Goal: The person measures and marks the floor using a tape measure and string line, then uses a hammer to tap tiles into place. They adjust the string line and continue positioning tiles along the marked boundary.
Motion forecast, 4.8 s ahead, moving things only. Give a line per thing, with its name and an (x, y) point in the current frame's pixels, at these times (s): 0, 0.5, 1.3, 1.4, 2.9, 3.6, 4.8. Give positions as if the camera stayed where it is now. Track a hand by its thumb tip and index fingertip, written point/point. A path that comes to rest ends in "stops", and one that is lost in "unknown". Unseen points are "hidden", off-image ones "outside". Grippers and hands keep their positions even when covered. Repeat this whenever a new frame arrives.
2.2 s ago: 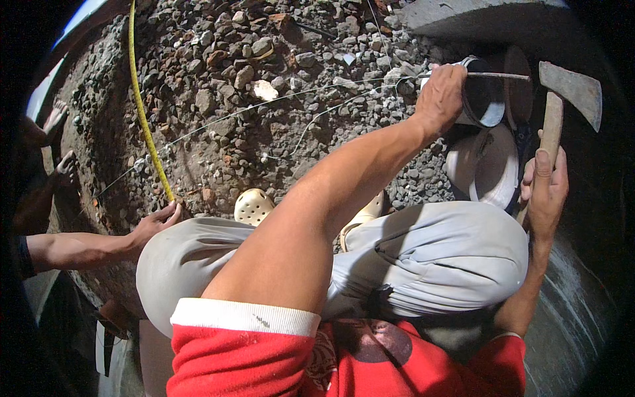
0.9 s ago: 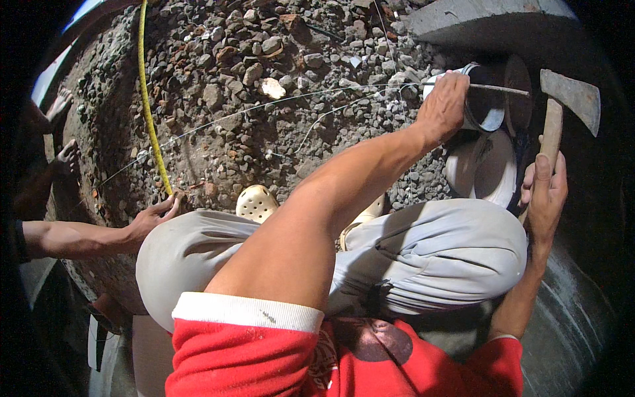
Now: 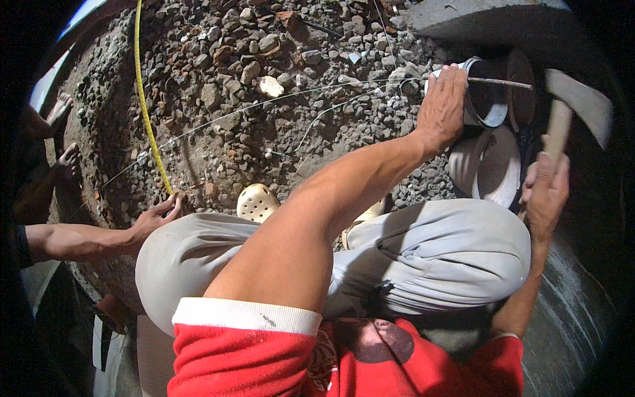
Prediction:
hatchet with wooden handle: (560, 123) (561, 127) (537, 155) (535, 156) (540, 137) (514, 157) (441, 167)
left hand: (461, 102)/(460, 71) (459, 102)/(462, 72) (461, 114)/(466, 85) (461, 112)/(465, 83) (465, 96)/(466, 83) (464, 94)/(466, 79) (391, 37)/(390, 31)
right hand: (542, 154)/(538, 147) (543, 161)/(540, 153) (519, 185)/(515, 177) (518, 188)/(515, 179) (527, 169)/(529, 166) (499, 180)/(500, 179) (436, 198)/(439, 201)

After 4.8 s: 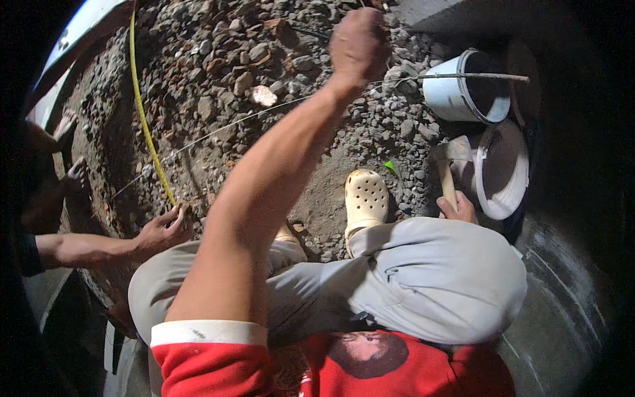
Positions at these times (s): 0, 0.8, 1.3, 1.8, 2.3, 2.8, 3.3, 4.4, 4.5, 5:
hatchet with wooden handle: (446, 167) (435, 156) (446, 143) stops
thin white string line: (288, 103) (269, 110) (274, 109) (177, 151) (295, 121) (149, 170) (362, 128) (287, 115) stops
left hand: (381, 36)/(379, 29) (353, 84)/(350, 84) (362, 83)/(359, 83) (408, 85)/(396, 69) (396, 77)/(391, 72) (395, 80)/(394, 76) (400, 82)/(396, 76) (384, 84)/(384, 83) stops
right hand: (442, 200)/(445, 203) (436, 168)/(441, 155) (417, 106)/(414, 98) (412, 83)/(408, 84) (408, 82)/(404, 85) (410, 80)/(404, 82) (407, 79)/(401, 81) (422, 78)/(418, 81) (421, 81)/(418, 82) (413, 82)/(408, 84)

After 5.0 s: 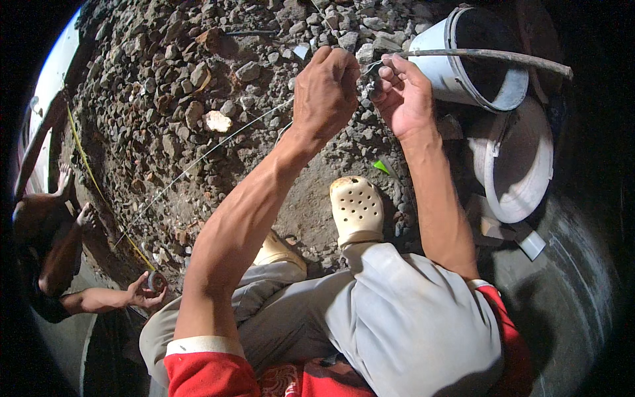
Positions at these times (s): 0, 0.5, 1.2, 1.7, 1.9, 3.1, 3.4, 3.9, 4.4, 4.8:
thin white string line: (276, 108) (277, 106) (278, 106) (278, 107) (278, 108) (256, 117) (341, 79) (329, 71) (339, 68) (343, 70)
left hand: (351, 70)/(352, 70) (354, 68)/(350, 68) (353, 66)/(352, 66) (354, 69)/(354, 68) (355, 67)/(354, 67) (336, 69)/(330, 58) (379, 39)/(370, 39) (383, 36)/(375, 35) (383, 37)/(374, 35) (387, 39)/(376, 38)
right hand: (394, 60)/(390, 62) (392, 62)/(389, 64) (394, 67)/(393, 62) (412, 65)/(399, 49) (411, 62)/(396, 49) (405, 68)/(398, 66) (398, 58)/(395, 59) (396, 58)/(393, 60) stops

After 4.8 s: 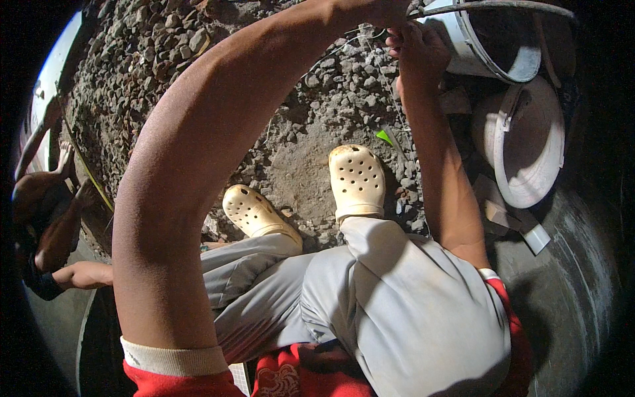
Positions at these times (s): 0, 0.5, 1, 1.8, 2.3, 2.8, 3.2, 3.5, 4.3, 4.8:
thin white string line: (347, 37) (338, 36) (333, 38) (330, 37) (332, 37) (340, 36) (337, 36) (327, 39) (331, 38) (332, 37)
left hand: (394, 10)/(383, 8) (387, 9)/(378, 8) (388, 7)/(380, 3) (381, 5)/(371, 4) (377, 6)/(371, 5) (373, 8)/(367, 7) (376, 11)/(370, 10) (384, 9)/(374, 8) stops
right hand: (406, 24)/(398, 23) (398, 24)/(395, 25) (407, 24)/(399, 24) (399, 25)/(396, 26) (401, 23)/(398, 26) (409, 27)/(398, 30) (404, 27)/(394, 28) (407, 28)/(400, 26) (410, 38)/(403, 33) (410, 41)/(404, 36)

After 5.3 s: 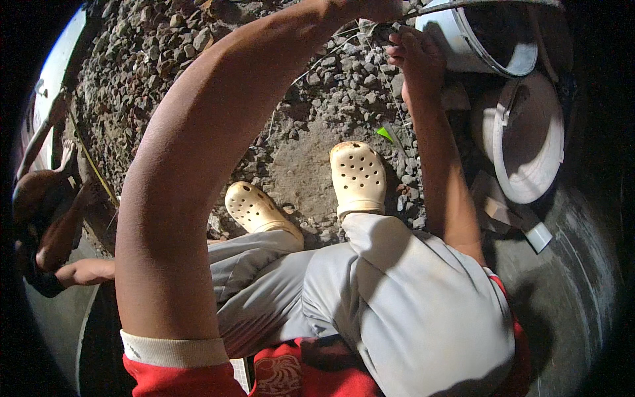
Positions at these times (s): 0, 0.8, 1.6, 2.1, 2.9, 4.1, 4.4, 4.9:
thin white string line: (342, 34) (332, 35) (284, 57) (247, 79) stops
left hand: (380, 8)/(375, 7) (377, 10)/(373, 6) (312, 76)/(315, 63) (113, 248)/(118, 226) (222, 211)/(232, 204) (234, 198)/(244, 193) stops
right hand: (408, 34)/(398, 29) (413, 39)/(403, 33) (432, 68)/(425, 59) (381, 114)/(375, 107) (381, 116)/(377, 113) (378, 112)/(375, 109) stops

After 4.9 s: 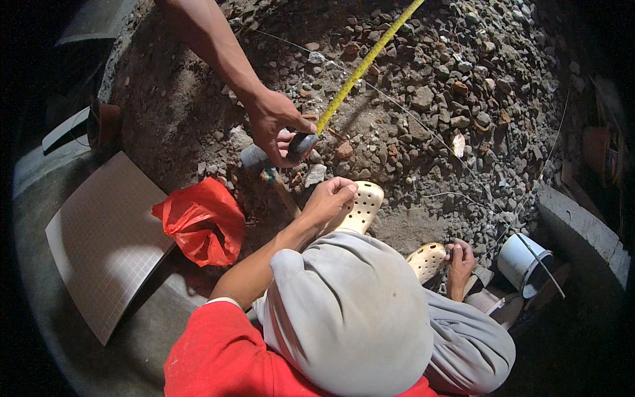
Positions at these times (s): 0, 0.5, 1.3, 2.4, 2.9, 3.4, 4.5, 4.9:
left hand: (357, 186)/(356, 191) (356, 186)/(356, 191) (356, 187)/(355, 189) (334, 179)/(333, 180) (340, 185)/(337, 182) (349, 187)/(348, 188) stops
right hand: (458, 245)/(456, 241) (458, 244)/(456, 241) (458, 244)/(456, 239) (506, 251)/(512, 242) (505, 238)/(510, 231) (511, 239)/(518, 230) stops

